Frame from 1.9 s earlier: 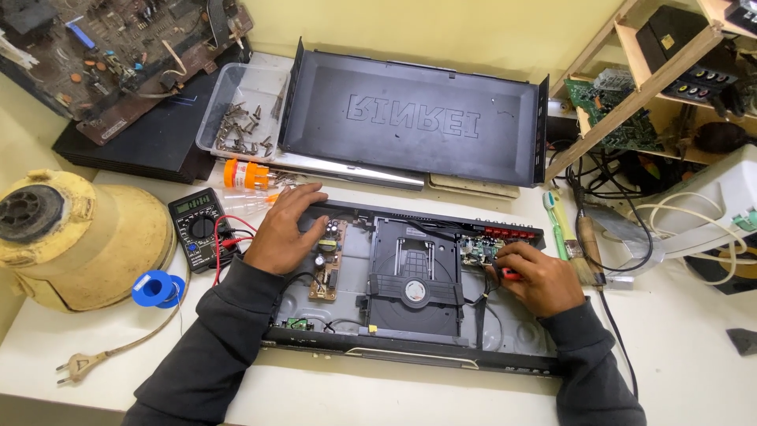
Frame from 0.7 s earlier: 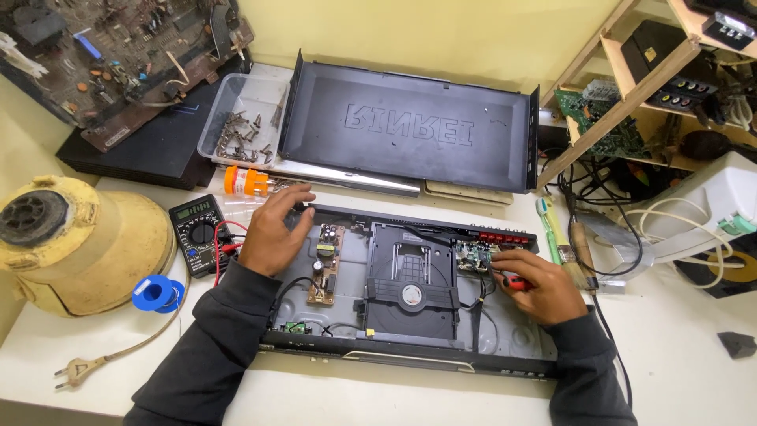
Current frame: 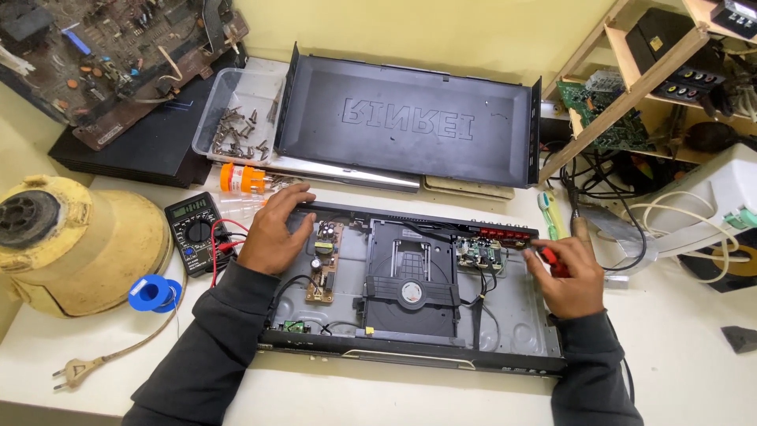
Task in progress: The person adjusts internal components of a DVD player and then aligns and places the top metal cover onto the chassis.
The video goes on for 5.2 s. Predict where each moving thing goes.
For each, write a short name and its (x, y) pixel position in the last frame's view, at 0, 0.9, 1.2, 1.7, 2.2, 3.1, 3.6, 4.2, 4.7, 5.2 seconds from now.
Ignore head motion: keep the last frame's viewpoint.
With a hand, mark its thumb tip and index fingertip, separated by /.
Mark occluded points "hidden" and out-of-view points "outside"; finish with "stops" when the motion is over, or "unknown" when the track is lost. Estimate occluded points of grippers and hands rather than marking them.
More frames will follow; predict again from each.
black metal DVD player cover: (408, 121) (408, 121) (408, 121) (408, 121) (408, 121) (408, 121) (408, 121) (411, 121) (412, 123) (425, 126)
small red-handled screwdriver: (550, 259) (514, 282) (531, 275) (563, 255) (555, 258) (544, 259) (552, 266) stops
left hand: (311, 217)/(315, 197) (311, 218)/(315, 197) (311, 219)/(315, 196) (287, 201)/(287, 188) (270, 195)/(270, 184) (261, 188)/(265, 187) (263, 157)/(262, 153) (295, 118)/(288, 100) (285, 134)/(278, 102) (283, 118)/(284, 101)
right hand: (528, 250)/(537, 240) (503, 286)/(498, 273) (508, 275)/(506, 262) (545, 251)/(551, 224) (542, 260)/(549, 233) (553, 245)/(559, 232) (547, 215)/(562, 198) (538, 158)/(545, 161) (535, 165)/(537, 161) (554, 183)/(554, 175)

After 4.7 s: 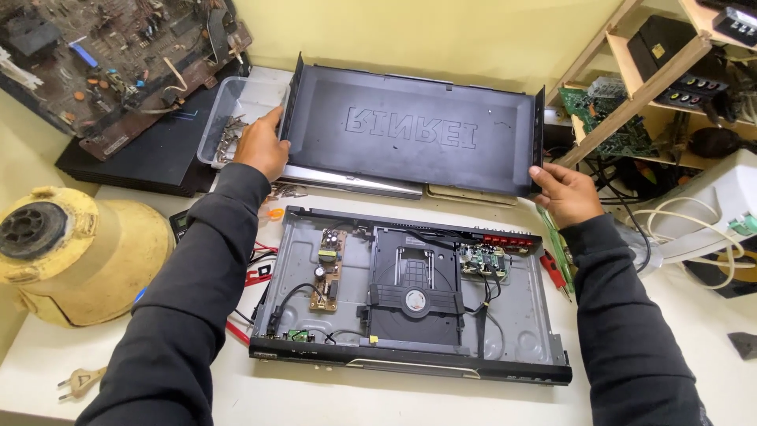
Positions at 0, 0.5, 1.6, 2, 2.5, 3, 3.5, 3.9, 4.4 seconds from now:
black metal DVD player cover: (412, 130) (424, 133) (433, 137) (423, 135) (421, 144) (421, 145) (434, 135) (446, 164) (433, 191)
left hand: (285, 142)/(278, 110) (283, 127)/(284, 110) (292, 147)/(289, 118) (288, 143)/(285, 114) (292, 145)/(291, 118) (295, 144)/(292, 118) (298, 148)/(285, 112) (290, 185)/(290, 139) (275, 208)/(266, 172)
right hand: (535, 170)/(537, 166) (554, 189)/(553, 180) (563, 210)/(556, 188) (547, 193)/(545, 180) (543, 195)/(539, 186) (543, 195)/(540, 186) (553, 200)/(558, 180) (554, 230)/(562, 197) (541, 238)/(550, 219)

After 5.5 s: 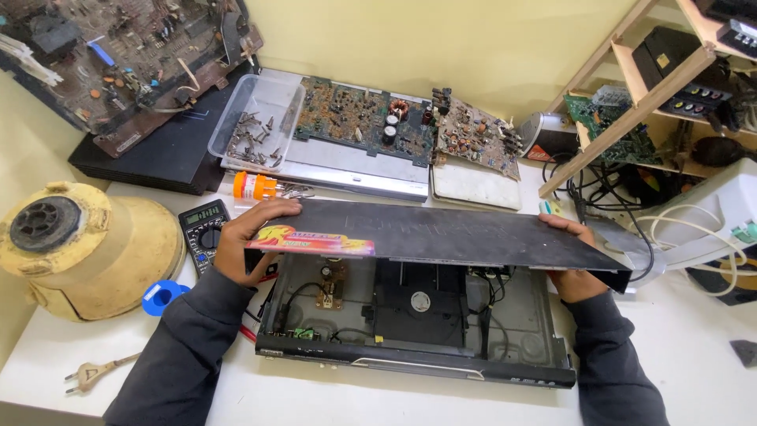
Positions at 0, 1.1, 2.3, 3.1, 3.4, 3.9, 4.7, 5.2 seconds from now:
black metal DVD player cover: (428, 234) (429, 249) (423, 262) stops
left hand: (291, 240)/(297, 211) (302, 256)/(304, 228) (302, 250)/(290, 205) (300, 238)/(287, 200) (301, 235)/(288, 200) (291, 229)/(281, 200) (296, 218)/(285, 192) (303, 234)/(287, 213)
right hand: (545, 238)/(558, 223) (544, 268)/(557, 223) (555, 260)/(563, 256) (551, 266)/(552, 269) (550, 266)/(550, 271) (551, 247)/(552, 256) (554, 251)/(561, 259) (550, 263)/(551, 275)

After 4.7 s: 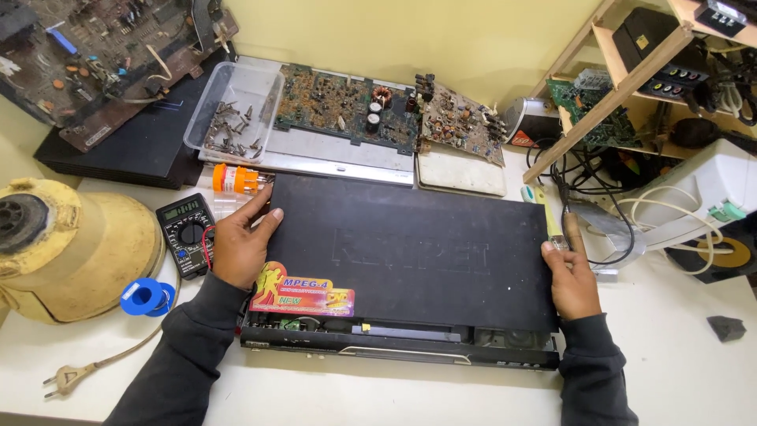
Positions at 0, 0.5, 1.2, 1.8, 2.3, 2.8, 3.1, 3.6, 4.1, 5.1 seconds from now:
left hand: (279, 212)/(266, 186) (286, 229)/(269, 207) (279, 222)/(269, 212) (291, 201)/(271, 188) (287, 195)/(272, 180) (282, 202)/(272, 187) (281, 201)/(272, 185) (277, 196)/(268, 180) (275, 198)/(266, 185) (279, 204)/(270, 190)
right hand: (539, 237)/(545, 245) (535, 249)/(536, 260) (535, 249)/(533, 265) (528, 248)/(529, 263) (531, 249)/(531, 261) (531, 242)/(534, 256) (534, 247)/(535, 259) (536, 236)/(536, 251) (534, 234)/(533, 254) (537, 240)/(535, 256)

